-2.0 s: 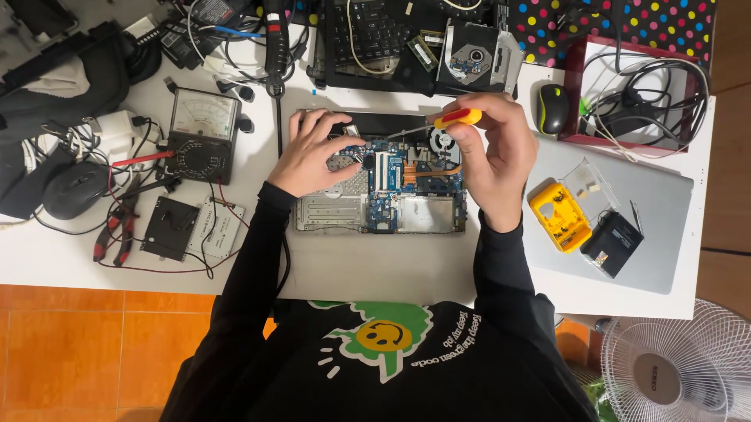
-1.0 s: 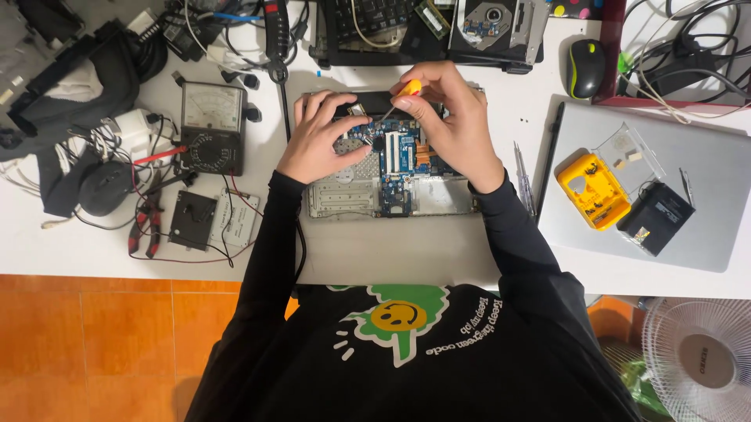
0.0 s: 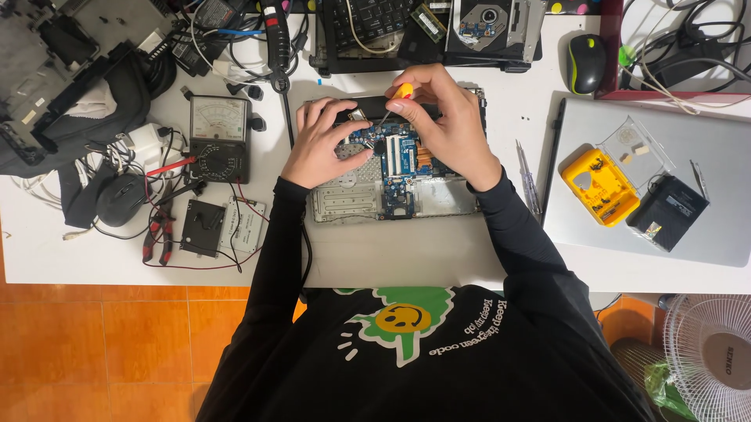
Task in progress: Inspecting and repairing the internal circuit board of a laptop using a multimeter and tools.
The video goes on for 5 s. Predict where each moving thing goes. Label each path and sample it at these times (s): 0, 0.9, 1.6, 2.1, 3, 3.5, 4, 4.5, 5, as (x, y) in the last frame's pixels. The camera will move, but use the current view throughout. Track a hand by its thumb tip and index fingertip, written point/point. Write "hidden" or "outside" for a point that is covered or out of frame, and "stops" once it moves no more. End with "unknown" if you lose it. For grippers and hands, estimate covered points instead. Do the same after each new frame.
yellow and red screwdriver: (400, 95) (396, 101) (397, 105) (392, 117) (385, 133) (385, 129) hidden hidden hidden
left hand: (368, 155)/(366, 129) (366, 156)/(362, 130) (370, 154)/(367, 129) (369, 157)/(366, 132) (367, 152)/(363, 124) (348, 143)/(342, 125) (372, 147)/(366, 127) (371, 153)/(366, 129) (374, 148)/(372, 111)
right hand: (392, 104)/(402, 83) (389, 106)/(400, 87) (393, 113)/(394, 92) (399, 117)/(374, 100) (388, 132)/(377, 120) (398, 130)/(384, 124) (405, 149)/(377, 135) (391, 141)/(387, 121) (409, 142)/(397, 112)

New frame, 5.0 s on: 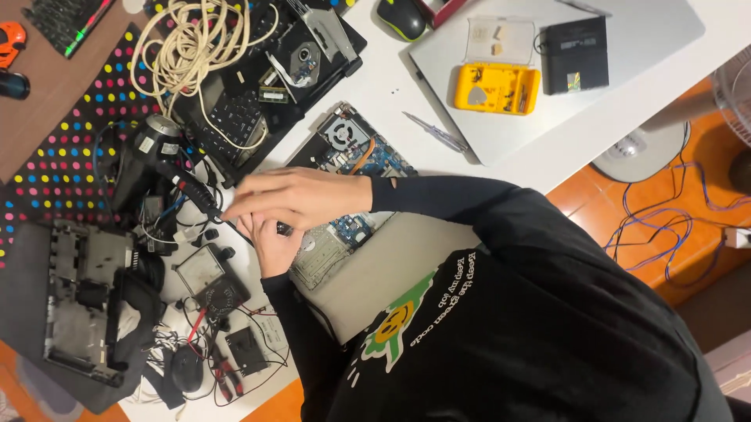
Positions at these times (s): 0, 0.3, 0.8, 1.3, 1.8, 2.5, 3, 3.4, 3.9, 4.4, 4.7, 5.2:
yellow and red screwdriver: hidden (241, 207) (239, 211) (243, 211) (242, 208) (240, 203) (243, 196) (258, 165) hidden hidden hidden hidden
left hand: (304, 216)/(279, 194) (302, 217)/(280, 208) (296, 221)/(278, 210) (299, 221)/(281, 211) (297, 224)/(280, 212) (297, 224)/(281, 211) (291, 223)/(279, 216) (284, 222)/(279, 220) (353, 151)/(357, 144) (355, 144)/(357, 134) (349, 151)/(344, 136) (331, 231)/(290, 193)
right hand: (264, 217)/(226, 212) (254, 217)/(218, 210) (250, 212)/(210, 209) (246, 221)/(219, 214) (246, 213)/(221, 210) (244, 208)/(216, 205) (241, 203)/(218, 195) (257, 171)/(238, 156) outside outside/(565, 24) (542, 3)/(553, 35) (556, 1)/(550, 15)

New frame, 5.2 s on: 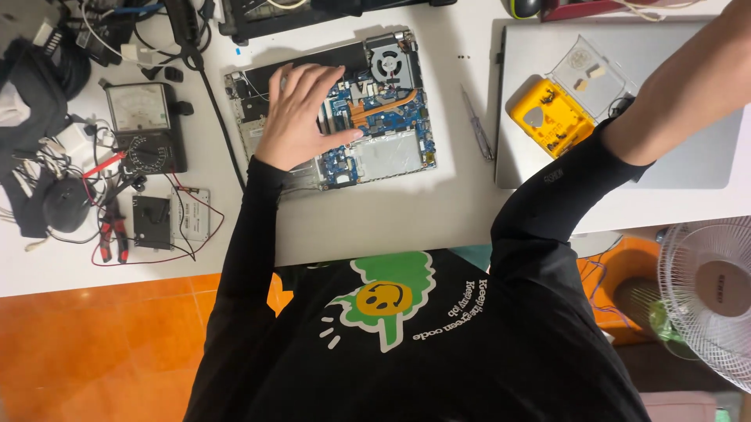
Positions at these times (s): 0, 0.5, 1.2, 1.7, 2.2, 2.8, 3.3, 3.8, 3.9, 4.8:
yellow and red screwdriver: hidden (494, 8) (436, 0) outside outside outside outside outside outside outside
left hand: (360, 135)/(338, 67) (365, 149)/(339, 76) (366, 137)/(330, 65) (365, 138)/(335, 76) stops
right hand: (747, 15)/(721, 29) outside outside outside outside outside outside outside outside outside

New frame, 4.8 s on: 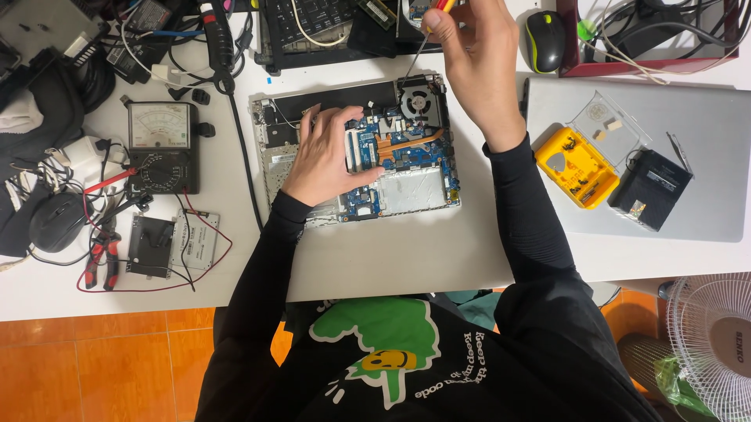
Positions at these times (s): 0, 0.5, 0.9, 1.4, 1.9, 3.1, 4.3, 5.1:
left hand: (380, 172)/(355, 110) (381, 173)/(356, 110) (381, 173)/(356, 111) (380, 173)/(356, 111) (380, 172)/(356, 110) (379, 174)/(370, 123) stops
right hand: (429, 13)/outside (429, 16)/outside (440, 13)/(439, 7) (447, 13)/(442, 14) (419, 29)/(424, 1) (421, 26)/(418, 1) (426, 20)/outside (422, 21)/outside

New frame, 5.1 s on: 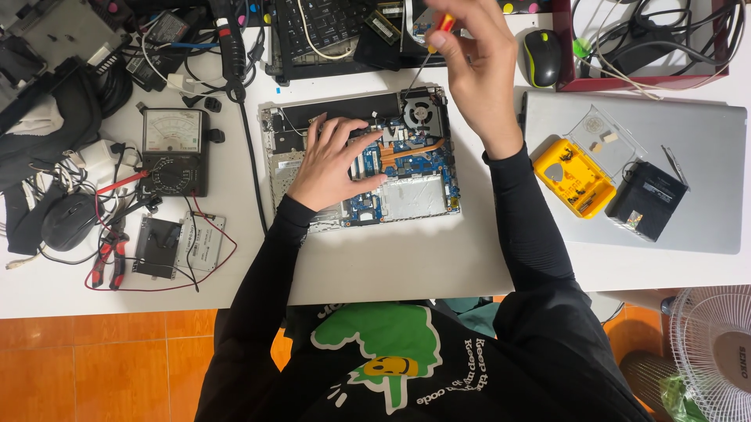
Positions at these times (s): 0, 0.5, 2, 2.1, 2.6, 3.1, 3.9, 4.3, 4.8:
yellow and red screwdriver: (438, 38) (440, 36) (437, 51) (435, 50) (413, 57) (451, 42) (459, 50) (457, 48) (453, 50)
left hand: (384, 182)/(378, 135) (388, 183)/(379, 130) (436, 170)/(406, 132) (434, 171)/(404, 132) (427, 166)/(398, 129) (444, 164)/(419, 123) stops
right hand: (428, 32)/(428, 7) (433, 32)/(433, 1) (436, 56)/(438, 22) (435, 58)/(439, 38) (408, 61)/(408, 36) (442, 46)/(444, 27) (451, 53)/(451, 21) (446, 51)/(448, 13) (443, 56)/(443, 20)

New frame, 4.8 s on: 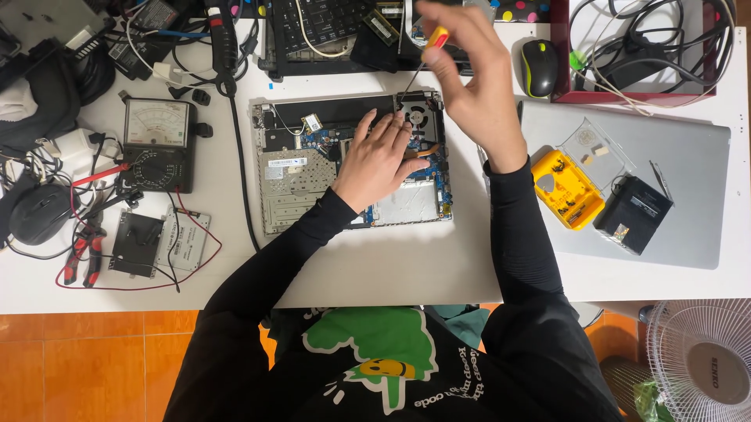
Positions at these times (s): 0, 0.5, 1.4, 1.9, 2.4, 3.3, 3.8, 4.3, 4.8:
yellow and red screwdriver: (432, 47) (433, 47) (443, 45) (439, 44) (452, 42) (543, 27) (552, 42) (546, 43) (524, 43)
left hand: (426, 165)/(404, 125) (426, 165)/(403, 126) (425, 166)/(404, 126) (424, 165)/(404, 126) (420, 161)/(403, 127) (441, 107)/(437, 103) (462, 113)/(468, 108) (469, 118)/(459, 110) (442, 100)/(423, 99)
right hand: (422, 52)/(423, 15) (422, 52)/(423, 18) (436, 48)/(433, 12) (439, 43)/(432, 10) (454, 34)/(456, 10) (593, 9)/(595, 4) (651, 23)/(637, 51) (643, 36)/(633, 59) (625, 48)/(626, 63)

